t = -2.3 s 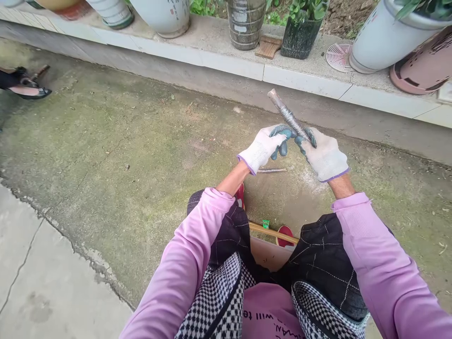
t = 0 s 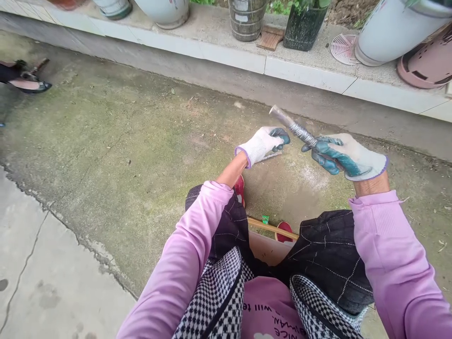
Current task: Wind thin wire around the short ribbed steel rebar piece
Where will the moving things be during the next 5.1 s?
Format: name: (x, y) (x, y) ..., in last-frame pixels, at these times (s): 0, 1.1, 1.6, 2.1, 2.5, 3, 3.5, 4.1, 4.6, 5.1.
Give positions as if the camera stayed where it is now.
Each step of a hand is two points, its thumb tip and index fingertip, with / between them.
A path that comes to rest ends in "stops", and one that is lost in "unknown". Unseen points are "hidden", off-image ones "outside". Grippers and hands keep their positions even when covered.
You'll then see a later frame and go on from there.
short ribbed steel rebar piece: (299, 132) (296, 138) (309, 116) (291, 167) (299, 138) (300, 126) (284, 172) (304, 130) (310, 125) (296, 160)
thin wire: (292, 137) (291, 139) (302, 131) (287, 158) (291, 140) (296, 136) (285, 156) (296, 137) (297, 134) (288, 151)
left hand: (287, 143)/(286, 142) (286, 145)/(285, 145) (300, 144)/(296, 145) (280, 152)/(284, 150) (284, 148)/(285, 148) (290, 150)/(289, 149) (280, 145)/(280, 146) (290, 149)/(289, 149) (288, 149)/(289, 148) unknown
right hand: (306, 150)/(304, 153) (300, 150)/(310, 152) (304, 134)/(313, 136) (302, 179)/(302, 179) (308, 149)/(312, 155) (297, 141)/(304, 144) (292, 183)/(300, 182) (307, 143)/(311, 148) (304, 140)/(310, 142) (302, 173)/(299, 170)

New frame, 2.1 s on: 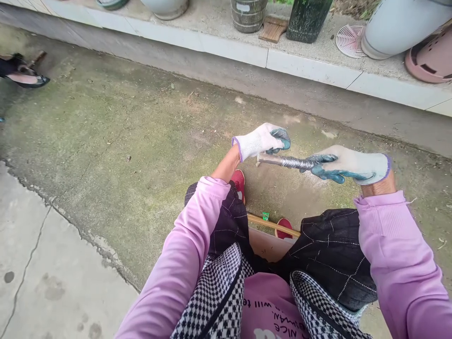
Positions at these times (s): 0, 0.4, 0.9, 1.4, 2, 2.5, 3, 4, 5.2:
short ribbed steel rebar piece: (292, 164) (301, 134) (302, 122) (285, 169) (306, 126) (313, 121) (298, 157) (314, 117) (298, 129)
thin wire: (289, 154) (293, 136) (298, 132) (287, 153) (299, 134) (300, 130) (289, 148) (304, 130) (295, 135)
left hand: (282, 148)/(285, 146) (286, 144)/(287, 145) (292, 147)/(291, 146) (281, 142)/(282, 142) (292, 145)/(291, 145) (290, 146)/(291, 145) unknown
right hand: (304, 177)/(304, 176) (310, 146)/(314, 152) (300, 137)/(306, 141) (294, 180)/(301, 180) (309, 140)/(313, 145) (307, 137)/(313, 138) (304, 170)/(300, 168) (312, 136)/(317, 136) (295, 143)/(302, 144)

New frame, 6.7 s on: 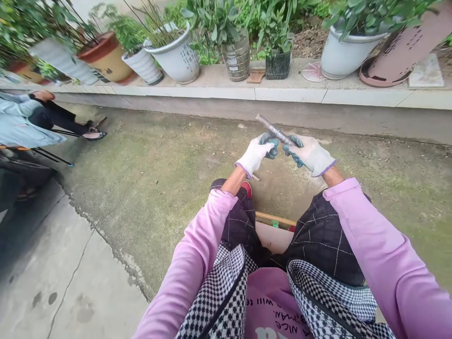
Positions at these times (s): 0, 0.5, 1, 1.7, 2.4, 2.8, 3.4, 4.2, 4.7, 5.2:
short ribbed steel rebar piece: (278, 134) (291, 140) (289, 135) (292, 138) (285, 143) (285, 141) (279, 187) (286, 161) (288, 162) (286, 171)
thin wire: (279, 139) (289, 152) (291, 151) (284, 149) (283, 154) (283, 153) (276, 177) (278, 161) (280, 162) (277, 167)
left hand: (277, 143)/(279, 140) (285, 164)/(288, 162) (287, 166)/(290, 165) (279, 158)/(276, 156) (279, 166)/(278, 162) (278, 168)/(277, 165) (275, 169)/(276, 168) (270, 166)/(273, 166) (271, 166)/(274, 163) (270, 165)/(274, 167)
right hand: (282, 150)/(282, 149) (292, 153)/(291, 152) (292, 150)/(292, 152) (298, 151)/(299, 149) (294, 152)/(294, 151) (287, 148)/(288, 155) (283, 191)/(293, 193) (295, 167)/(298, 171) (296, 167)/(300, 171) (293, 177)/(301, 181)

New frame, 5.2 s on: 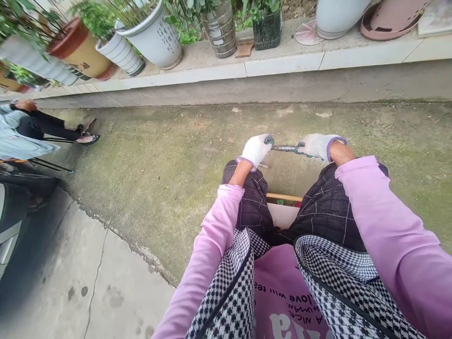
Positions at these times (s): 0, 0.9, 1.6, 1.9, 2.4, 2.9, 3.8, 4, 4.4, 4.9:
short ribbed steel rebar piece: (285, 149) (288, 139) (291, 140) (289, 131) (284, 150) (289, 146) (280, 136) (275, 132) (282, 137) (280, 122)
thin wire: (276, 145) (279, 140) (279, 140) (284, 139) (279, 147) (283, 145) (278, 138) (276, 136) (279, 138) (282, 131)
left hand: (268, 144)/(272, 145) (273, 145)/(273, 145) (271, 145)/(272, 144) (282, 150)/(280, 148) (277, 148)/(278, 146) (279, 149)/(279, 148) (282, 139)/(279, 136) (280, 137)/(274, 137) (281, 138)/(275, 138) (278, 138)/(276, 139)
right hand: (293, 154)/(302, 156) (296, 143)/(302, 146) (289, 151)/(303, 150) (291, 137)/(299, 144) (287, 154)/(290, 162) (290, 152)/(299, 156) (276, 144)/(279, 149) (278, 146)/(280, 140) (279, 143)/(279, 147) (281, 135)/(284, 136)

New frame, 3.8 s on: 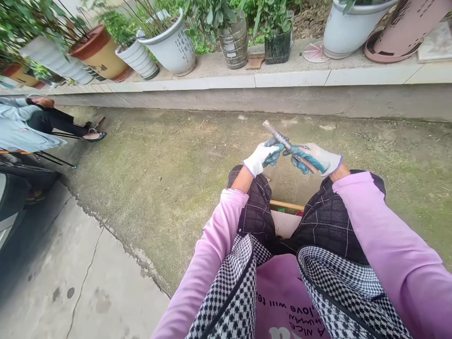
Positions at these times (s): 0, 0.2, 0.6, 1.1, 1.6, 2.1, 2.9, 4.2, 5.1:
short ribbed steel rebar piece: (287, 144) (281, 140) (288, 145) (287, 131) (294, 173) (302, 124) (298, 136) (293, 129) (293, 153)
thin wire: (284, 146) (282, 144) (286, 146) (289, 140) (284, 162) (294, 137) (291, 142) (290, 139) (286, 151)
left hand: (288, 148)/(286, 144) (287, 145)/(281, 145) (288, 146)/(281, 146) (284, 146)/(282, 147) (281, 153)/(282, 154) (282, 155)/(285, 154) (284, 150)/(287, 150) (283, 150)/(287, 150) (282, 154)/(283, 154)
right hand: (282, 152)/(285, 157) (283, 154)/(286, 148) (285, 150)/(285, 155) (288, 143)/(290, 145) (301, 177)/(309, 176) (300, 134)/(304, 138) (295, 142)/(302, 143) (289, 138)/(297, 139) (299, 159)/(300, 161)

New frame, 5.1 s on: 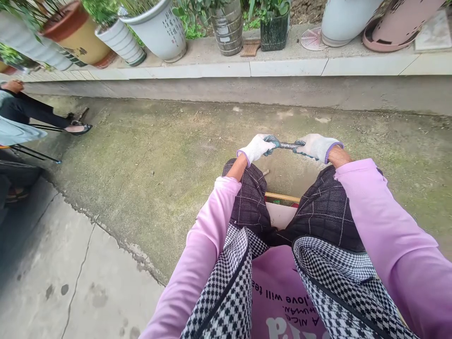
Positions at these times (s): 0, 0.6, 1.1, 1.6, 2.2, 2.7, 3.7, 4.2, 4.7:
short ribbed steel rebar piece: (288, 146) (284, 130) (284, 158) (293, 121) (283, 160) (286, 133) (284, 155) (289, 125) (286, 155)
thin wire: (282, 144) (281, 137) (279, 152) (285, 133) (277, 152) (281, 139) (279, 150) (284, 135) (278, 148)
right hand: (294, 152)/(296, 154) (286, 140)/(290, 142) (291, 165)/(296, 164) (293, 132)/(297, 134) (289, 167)/(295, 165) (292, 142)/(296, 143) (295, 162)/(298, 162) (288, 138)/(294, 138) (292, 163)/(295, 161)

